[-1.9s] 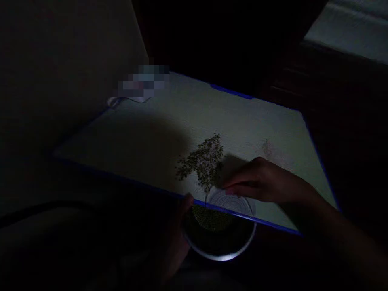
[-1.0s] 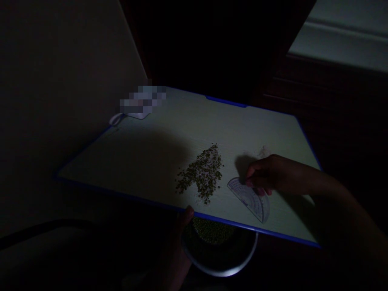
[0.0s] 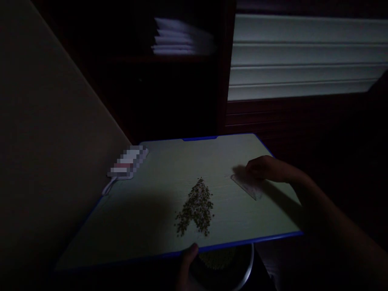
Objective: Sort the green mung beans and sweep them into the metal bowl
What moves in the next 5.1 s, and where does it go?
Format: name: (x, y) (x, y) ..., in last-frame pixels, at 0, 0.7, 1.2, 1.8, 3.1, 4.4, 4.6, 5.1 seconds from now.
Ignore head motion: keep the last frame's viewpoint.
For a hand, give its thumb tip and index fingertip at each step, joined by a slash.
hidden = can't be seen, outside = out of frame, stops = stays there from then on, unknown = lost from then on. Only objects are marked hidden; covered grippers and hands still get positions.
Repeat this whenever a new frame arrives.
clear plastic protractor: (248, 185) (219, 182) (229, 205) (228, 230) (234, 220) (224, 221) (226, 219) (220, 219)
metal bowl: (221, 265) (224, 262) (229, 267) (231, 281) stops
left hand: (199, 245)/(202, 237) (202, 242)/(204, 234) (202, 244)/(201, 232) (199, 250)/(204, 241) (200, 256)/(203, 245) (199, 254)/(203, 246) (199, 253)/(202, 244) (199, 254)/(204, 250)
right hand: (251, 175)/(249, 178) (216, 180)/(213, 172) (242, 198)/(236, 199) (237, 227)/(228, 229) (244, 216)/(237, 218) (236, 217)/(228, 216) (236, 214)/(229, 214) (235, 212)/(222, 213)

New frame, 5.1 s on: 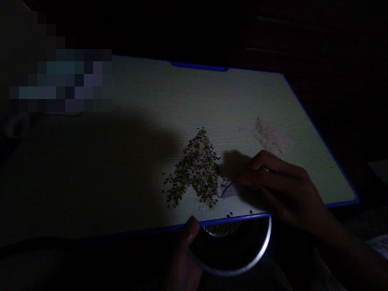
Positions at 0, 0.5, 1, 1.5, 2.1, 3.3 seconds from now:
clear plastic protractor: (233, 190) (229, 190) (227, 192) (226, 194) (230, 207) (248, 175)
left hand: (193, 216)/(199, 211) (195, 216)/(199, 209) (192, 218)/(198, 214) (195, 217)/(197, 213) (195, 216)/(201, 209) (193, 216)/(192, 206)
right hand: (257, 183)/(238, 184) (248, 182)/(230, 182) (253, 187)/(232, 189) (242, 186)/(223, 187) (246, 195)/(226, 198) (269, 176)/(261, 176)

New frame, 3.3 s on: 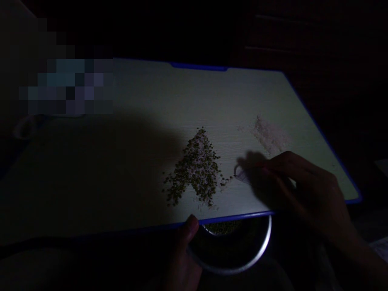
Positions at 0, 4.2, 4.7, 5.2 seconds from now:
clear plastic protractor: (247, 174) (254, 145) (258, 156) (253, 158)
metal bowl: (229, 242) (224, 233) stops
right hand: (267, 174)/(259, 174) (269, 148)/(256, 149) (280, 163)/(263, 165) (263, 162)/(250, 164)

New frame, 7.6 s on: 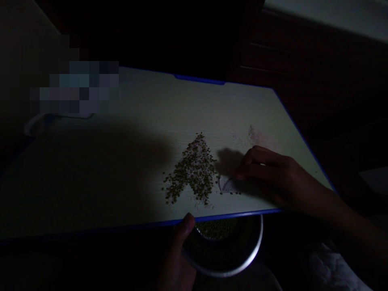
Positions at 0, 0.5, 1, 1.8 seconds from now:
clear plastic protractor: (232, 184) (230, 193) (233, 209) (225, 208)
right hand: (246, 177)/(236, 180) (241, 186)/(230, 191) (244, 200)/(234, 207) (235, 200)/(225, 205)

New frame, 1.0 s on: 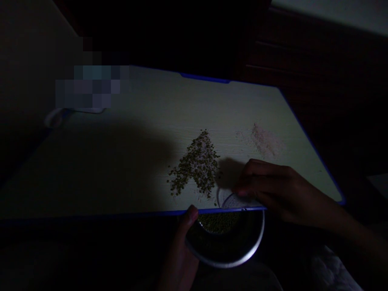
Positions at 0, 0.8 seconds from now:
right hand: (246, 193)/(236, 199) (237, 193)/(227, 197)

